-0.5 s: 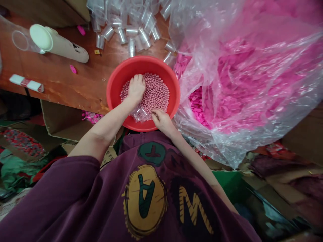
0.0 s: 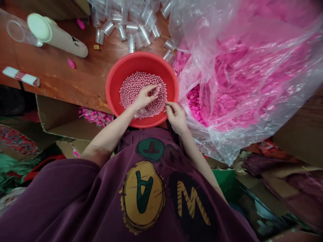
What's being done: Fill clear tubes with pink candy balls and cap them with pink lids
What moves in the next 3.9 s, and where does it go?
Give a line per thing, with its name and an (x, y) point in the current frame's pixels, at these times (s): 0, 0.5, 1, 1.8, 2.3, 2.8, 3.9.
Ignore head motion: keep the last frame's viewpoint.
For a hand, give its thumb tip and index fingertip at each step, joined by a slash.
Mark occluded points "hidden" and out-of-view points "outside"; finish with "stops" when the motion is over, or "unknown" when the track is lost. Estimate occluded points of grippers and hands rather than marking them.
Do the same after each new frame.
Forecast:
clear plastic tube: (163, 105) (153, 98) (150, 108) (156, 110) (159, 105) (152, 106) (153, 108)
left hand: (155, 97)/(159, 87) (154, 98)/(154, 99) (150, 99)/(149, 107) (160, 103)/(161, 104) (164, 106)/(165, 100) (156, 103)/(159, 99) (160, 102)/(159, 99)
right hand: (165, 106)/(162, 103) (159, 100)/(150, 91) (150, 108)/(150, 106) (189, 93)/(188, 95) (166, 103)/(160, 96) (158, 100)/(155, 94) (161, 101)/(164, 89)

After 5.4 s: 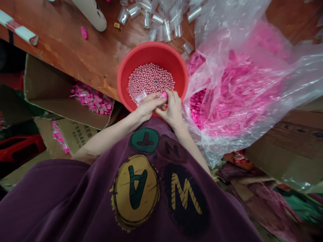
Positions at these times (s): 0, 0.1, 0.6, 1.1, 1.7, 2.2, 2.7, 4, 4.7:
clear plastic tube: (163, 106) (162, 104) (161, 103) (159, 105) (161, 105) (145, 99) (109, 91) hidden hidden
pink lid: (164, 95) (164, 93) (162, 94) (160, 98) (161, 97) (146, 89) (111, 87) hidden hidden
left hand: (169, 97)/(167, 98) (168, 96)/(166, 97) (163, 100)/(164, 99) (161, 99)/(160, 102) (160, 99)/(160, 100) (143, 91)/(145, 91) (111, 88)/(112, 91) (95, 92)/(93, 87) (141, 88)/(145, 91)
right hand: (155, 106)/(162, 90) (153, 106)/(163, 88) (156, 107)/(161, 89) (153, 107)/(158, 96) (151, 109)/(159, 91) (150, 110)/(156, 91) (153, 107)/(152, 103) (151, 103)/(149, 101) (146, 91)/(141, 84)

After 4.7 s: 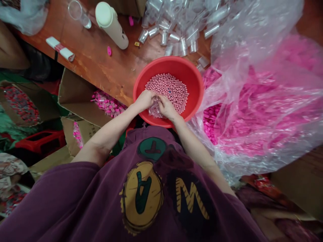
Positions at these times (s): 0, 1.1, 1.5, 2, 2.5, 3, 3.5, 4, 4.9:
clear plastic tube: (156, 100) (160, 91) (167, 91) (171, 106) (180, 116) (185, 118) (189, 115) stops
left hand: (153, 99)/(156, 101) (158, 94)/(158, 86) (167, 92)/(171, 90) (177, 99)/(176, 102) (185, 115)/(184, 116) (191, 113)/(190, 115) (195, 114)/(195, 112) (194, 114)/(193, 110) (197, 115)/(192, 112)
right hand: (158, 102)/(154, 95) (161, 95)/(163, 87) (173, 95)/(173, 85) (198, 108)/(195, 104) (204, 118)/(205, 114) (211, 117)/(208, 118) (196, 113)/(195, 104) (195, 112)/(192, 103) (191, 108)/(187, 106)

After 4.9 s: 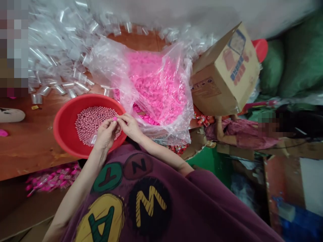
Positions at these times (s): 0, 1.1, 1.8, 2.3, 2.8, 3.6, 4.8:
right hand: (115, 121)/(112, 121) (118, 123)/(113, 122) (118, 125)/(114, 124) (119, 125)/(122, 120) (117, 124)/(118, 123) (118, 125)/(119, 118) (106, 136)/(103, 131)

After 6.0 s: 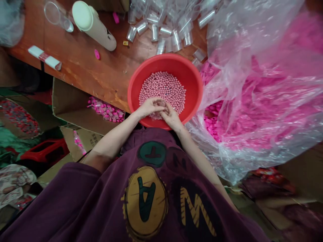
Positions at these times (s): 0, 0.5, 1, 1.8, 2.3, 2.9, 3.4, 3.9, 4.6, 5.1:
clear plastic tube: hidden (169, 110) (172, 113) (176, 111) (170, 112) (178, 120) (179, 120) (180, 118) (186, 113) (184, 116)
pink lid: hidden hidden hidden hidden hidden hidden hidden (202, 109) (194, 110) (190, 112)
left hand: (162, 107)/(163, 101) (158, 91)/(163, 92) unknown
right hand: (158, 110)/(159, 102) (164, 118)/(160, 113) (174, 114)/(171, 111) (183, 110)/(177, 107) (203, 116)/(197, 111) (203, 113)/(205, 108) (201, 111)/(201, 107) (200, 108)/(199, 108) (198, 113)/(192, 108) (195, 116)/(187, 110)

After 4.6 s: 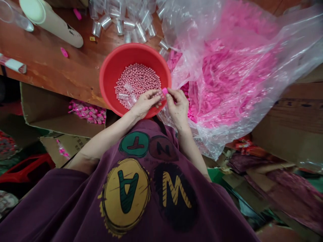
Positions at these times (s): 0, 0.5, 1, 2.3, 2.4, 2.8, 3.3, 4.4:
clear plastic tube: (159, 97) (158, 100) (154, 100) (92, 85) (88, 85) (99, 82) stops
pink lid: (165, 91) (162, 94) (158, 96) (94, 78) (90, 80) (95, 77) stops
clear plastic tube: hidden hidden hidden hidden hidden (147, 96) (150, 103) (147, 92)
left hand: (163, 96)/(162, 93) (162, 96)/(161, 94) (160, 97)/(157, 95) (98, 81)/(95, 78) (91, 82)/(88, 79) (125, 85)/(124, 84) (141, 93)/(143, 91) (149, 92)/(152, 90)
right hand: (167, 92)/(163, 90) (165, 96)/(159, 93) (166, 99)/(168, 89) (153, 98)/(151, 94) (152, 98)/(149, 96) (144, 99)/(142, 91) (147, 105)/(147, 94) (172, 94)/(172, 85)

